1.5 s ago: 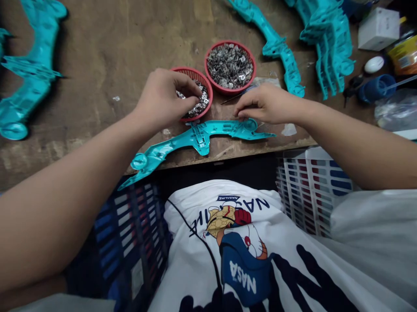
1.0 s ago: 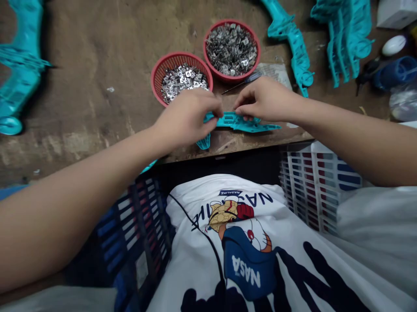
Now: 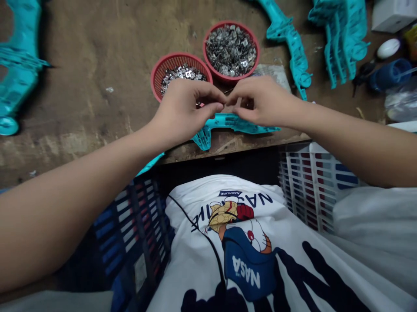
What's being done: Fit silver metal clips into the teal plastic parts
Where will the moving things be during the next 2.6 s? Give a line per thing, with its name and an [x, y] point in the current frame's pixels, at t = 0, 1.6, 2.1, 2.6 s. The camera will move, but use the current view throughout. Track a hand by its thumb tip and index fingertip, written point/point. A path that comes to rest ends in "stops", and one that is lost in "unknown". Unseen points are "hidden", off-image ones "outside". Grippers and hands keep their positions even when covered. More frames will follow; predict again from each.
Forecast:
teal plastic part: [204, 130] [214, 127] stops
small blue-handled screwdriver: [238, 84] [238, 84] [246, 86] [246, 108]
left hand: [218, 104]/[226, 106] [220, 138]/[220, 140] [216, 138]/[222, 132] [215, 129]/[224, 127]
right hand: [227, 115]/[222, 113] [226, 120]/[224, 124] [245, 86]/[238, 86] [247, 109]/[250, 110]

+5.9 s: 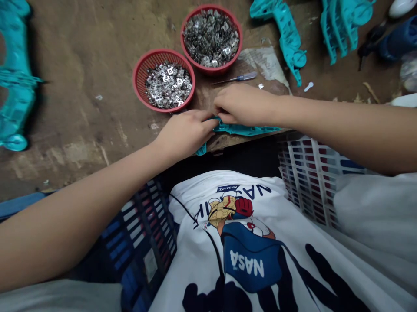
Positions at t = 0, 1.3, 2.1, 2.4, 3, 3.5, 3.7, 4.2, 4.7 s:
teal plastic part: [207, 130] outside [261, 5] outside outside stops
teal plastic part: [16, 80] [16, 80] [20, 95] outside hidden [210, 129] [217, 122] [219, 138] [214, 127]
right hand: [219, 113]/[219, 115] [274, 36]/[295, 21] [267, 44]/outside [252, 43]/[265, 28] unknown

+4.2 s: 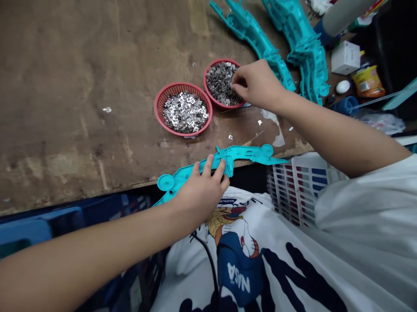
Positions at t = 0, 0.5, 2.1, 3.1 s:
teal plastic part: [223, 159] [221, 151] [220, 151] [206, 147]
left hand: [207, 188]/[225, 177] [211, 163]/[214, 162] [199, 115]/[202, 118] unknown
right hand: [222, 88]/[230, 92] [228, 99]/[229, 100] [238, 85]/[237, 84] [232, 133]/[224, 134]

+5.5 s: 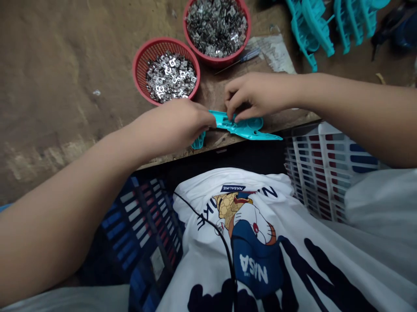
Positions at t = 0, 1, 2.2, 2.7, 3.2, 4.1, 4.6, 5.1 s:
teal plastic part: [203, 126] [202, 124] [206, 120] [208, 122] [206, 122] [204, 124] [208, 119] [207, 110]
small blue-handled screwdriver: [240, 60] [240, 60] [241, 82] [241, 115] [238, 116] [223, 96] [225, 78] [231, 67]
left hand: [208, 123]/[212, 128] [214, 133]/[220, 132] [211, 116]/[209, 120] [212, 131]/[222, 111] [211, 134]/[222, 111] [209, 131]/[221, 119] [210, 129]/[220, 119] [204, 113]/[220, 102]
right hand: [227, 121]/[226, 119] [219, 116]/[222, 119] [250, 87]/[247, 85] [244, 112]/[242, 109] [240, 114]/[239, 115] [226, 109]/[219, 103] [235, 96]/[229, 94] [231, 111]/[194, 63]

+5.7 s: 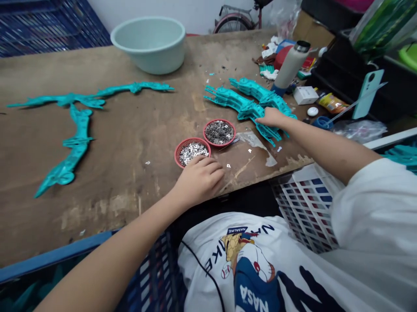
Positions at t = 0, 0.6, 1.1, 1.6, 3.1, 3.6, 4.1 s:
teal plastic part: [78, 143] [78, 143] [78, 141] [35, 145] [131, 75] [78, 87] [65, 102]
teal plastic part: [135, 88] [135, 88] [135, 88] [135, 88] [146, 128] [145, 146] [155, 149]
teal plastic part: [64, 101] [64, 101] [64, 101] [64, 101] [64, 101] [64, 101] [70, 119]
left hand: [223, 174]/[222, 176] [223, 178]/[220, 181] [122, 132]/[112, 125] [58, 112]/[69, 127] [179, 158]/[182, 155] [155, 166]/[146, 160] [160, 166]/[154, 160]
right hand: [258, 122]/[264, 117] [258, 128]/[262, 113] [256, 120]/[268, 110] [256, 132]/[254, 133] [179, 57]/[186, 68] [107, 96]/[107, 102] [114, 103]/[112, 109]

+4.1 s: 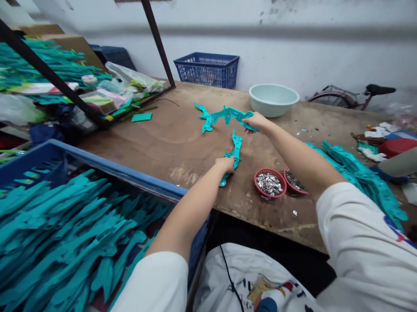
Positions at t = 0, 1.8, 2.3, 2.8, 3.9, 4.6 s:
teal plastic part: [227, 114] [326, 240] [326, 240] [323, 229] hidden [287, 213]
teal plastic part: [207, 118] [216, 151] stops
right hand: [243, 122]/[241, 125] [367, 170]/[339, 161] unknown

